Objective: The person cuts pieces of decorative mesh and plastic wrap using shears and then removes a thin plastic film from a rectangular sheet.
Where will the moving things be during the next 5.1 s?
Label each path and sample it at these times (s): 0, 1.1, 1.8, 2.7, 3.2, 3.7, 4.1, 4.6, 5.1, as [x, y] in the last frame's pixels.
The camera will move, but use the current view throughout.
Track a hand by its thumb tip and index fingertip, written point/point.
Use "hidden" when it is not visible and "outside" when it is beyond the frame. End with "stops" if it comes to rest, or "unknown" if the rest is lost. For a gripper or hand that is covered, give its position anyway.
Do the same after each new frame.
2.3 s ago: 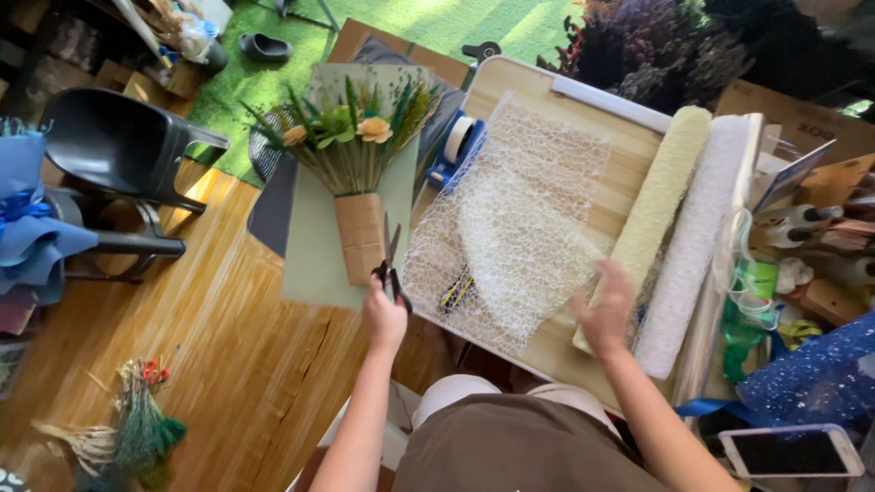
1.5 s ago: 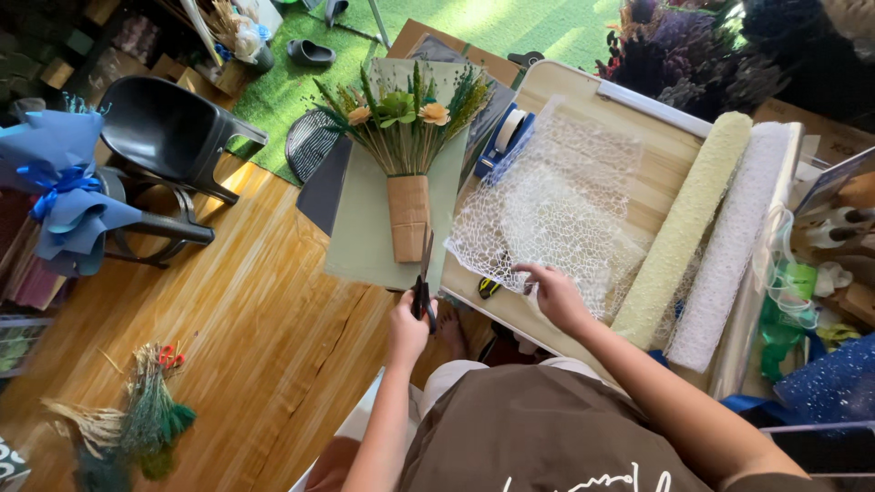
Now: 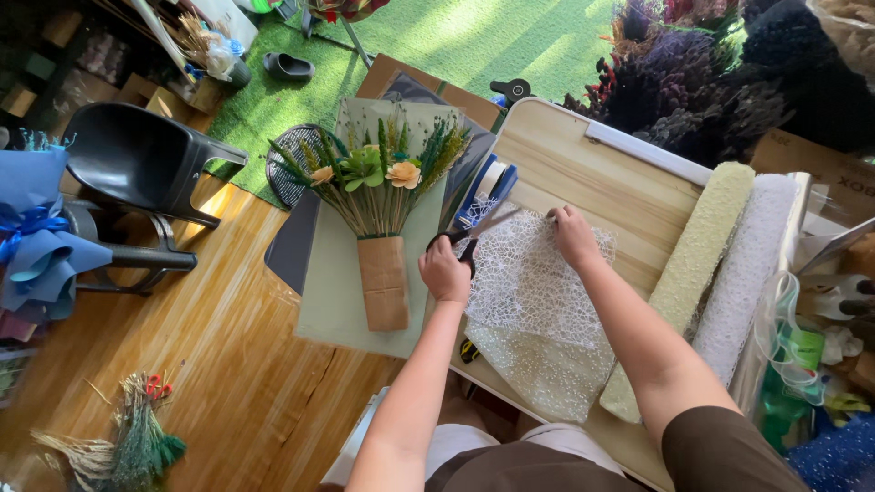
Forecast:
black-handled scissors: [468, 236] [455, 199] [492, 282] [490, 259] [497, 258] [491, 259] [474, 367] [495, 357] [500, 330]
white mesh sheet: [536, 277] [528, 257] [575, 266] [579, 265] [581, 263] [575, 267] stops
left hand: [469, 259]/[455, 246] [463, 241]/[450, 233] [517, 312]/[487, 309] [519, 301]/[493, 294] [518, 298]/[503, 294] [518, 291]/[501, 295] [472, 402]/[507, 427] [489, 390]/[525, 416] [504, 360]/[532, 379]
right hand: [549, 224]/[543, 212] [578, 269]/[582, 244] [591, 297]/[622, 295] [601, 299]/[622, 286] [577, 324]/[637, 296] [532, 316]/[528, 282] [537, 319]/[534, 280] [538, 317]/[534, 279] [538, 324]/[531, 287]

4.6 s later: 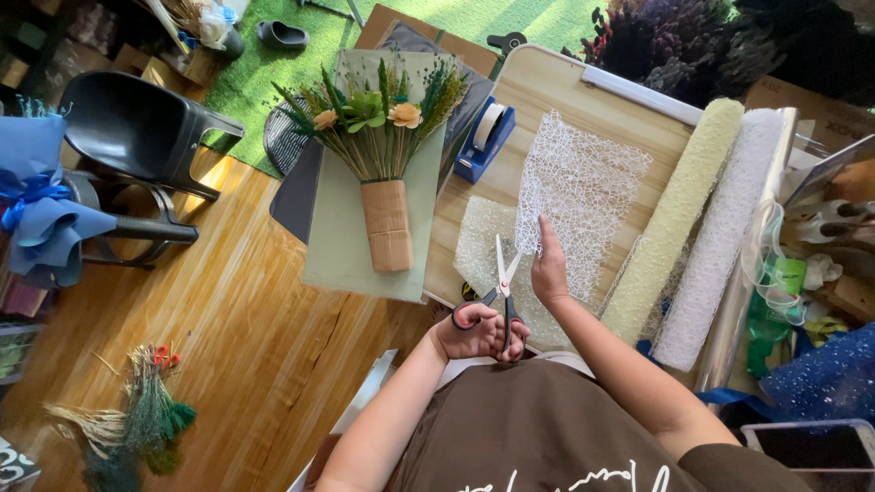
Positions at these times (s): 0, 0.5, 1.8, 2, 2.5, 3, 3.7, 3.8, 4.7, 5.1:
black-handled scissors: [503, 287] [508, 263] [509, 242] [509, 237] [503, 217] [501, 206] [494, 166] [494, 154] [445, 252] [436, 257]
white mesh sheet: [580, 202] [580, 203] [569, 212] [566, 214] [560, 211] [557, 216] [546, 236] [545, 236] [611, 198] [611, 198]
left hand: [498, 318]/[533, 340] [511, 291]/[539, 308] [519, 266]/[531, 285] [521, 261]/[531, 278] [516, 246]/[524, 262] [518, 229]/[527, 244] [520, 194]/[524, 204] [516, 180]/[518, 193] [456, 292]/[443, 269] [372, 287]/[366, 275]
right hand: [543, 252]/[540, 214] [544, 258]/[537, 221] [537, 272]/[520, 242] [536, 274]/[519, 245] [532, 280]/[513, 254] [530, 287]/[507, 261] [530, 306]/[500, 282] [542, 301]/[515, 274] [540, 272]/[535, 239] [546, 263]/[563, 225]

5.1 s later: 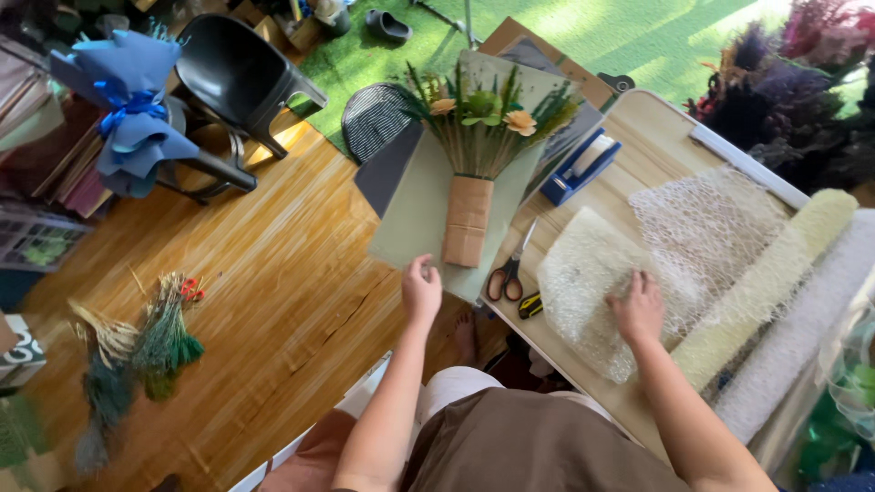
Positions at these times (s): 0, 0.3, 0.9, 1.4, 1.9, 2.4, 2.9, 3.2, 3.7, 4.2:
cream mesh sheet: [608, 290] [566, 278] stops
dried flower bouquet with brown paper base: [476, 164] [476, 164] [472, 162] [567, 169] [654, 223] [646, 222] stops
pale green wrapping sheets in clear plastic sleeve: [465, 184] [465, 182] [471, 183] [467, 189] [471, 181] [469, 170] [477, 169] [475, 176] [474, 171] [464, 177]
left hand: [437, 276]/[434, 263] [409, 250]/[402, 243] [390, 265]/[371, 255] [387, 263]/[374, 261] [385, 258]/[371, 257] [384, 241]/[380, 237] [390, 234]/[405, 224] [416, 232]/[417, 231] [407, 223]/[410, 222] [387, 229]/[390, 224]
right hand: [607, 302]/[634, 270] [529, 274]/[536, 252] [454, 220]/[486, 211] [544, 248]/[567, 221] [621, 268]/[648, 272] [536, 268]/[537, 245] [391, 237]/[392, 231] [395, 268]/[397, 265] [422, 264]/[420, 243] [409, 291]/[412, 285]

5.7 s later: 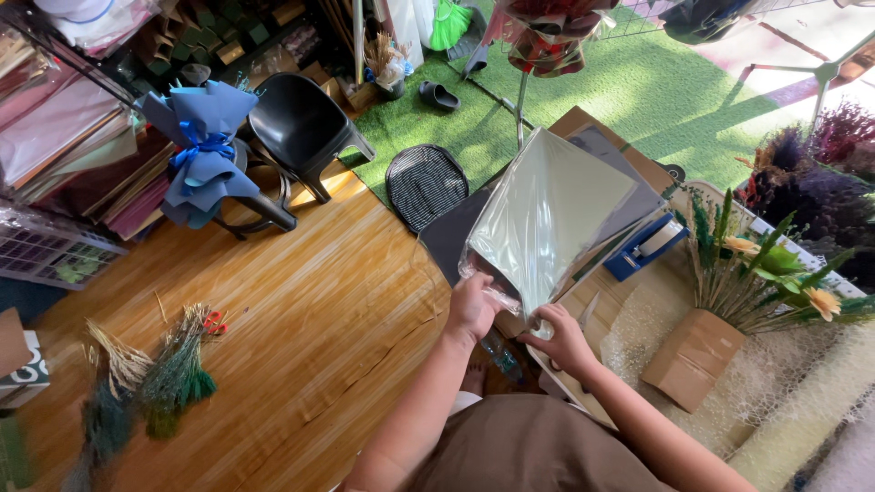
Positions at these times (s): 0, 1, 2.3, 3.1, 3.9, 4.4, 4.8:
pale green wrapping sheets in clear plastic sleeve: [547, 221] [543, 247] [378, 364] [374, 372] [384, 352] stops
left hand: [489, 281]/[488, 268] [518, 239]/[513, 238] [319, 278]/[308, 282] [301, 332]/[293, 333] [311, 323]/[299, 324] stops
right hand: [516, 343]/[533, 333] [517, 256]/[539, 226] [346, 318]/[338, 262] [360, 325]/[355, 329] [349, 342]/[345, 324] [365, 339]/[344, 321] [361, 332]/[348, 330]

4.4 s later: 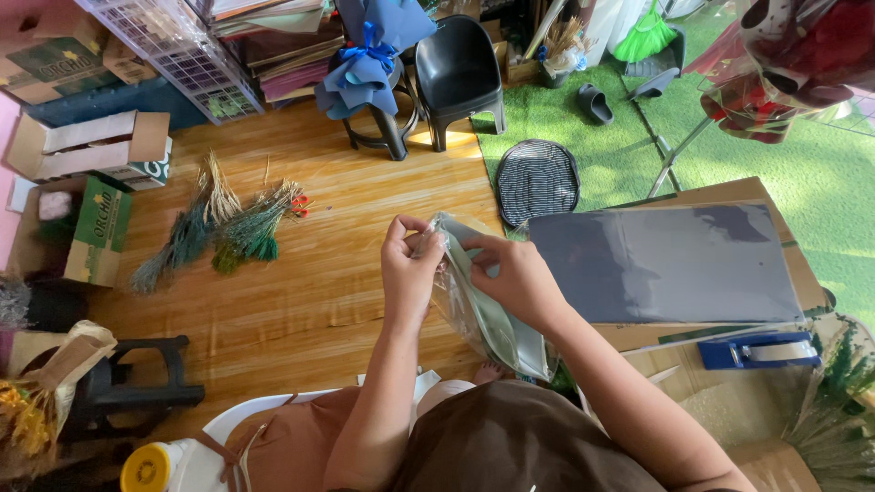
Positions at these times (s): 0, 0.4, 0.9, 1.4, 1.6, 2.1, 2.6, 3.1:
right hand: [475, 280]/[463, 256] [479, 272]/[467, 264] [470, 278]/[468, 273] [466, 273]/[466, 271] [467, 273]/[467, 270] [471, 274]/[472, 267] [463, 279]/[467, 269] [459, 284]/[462, 273]

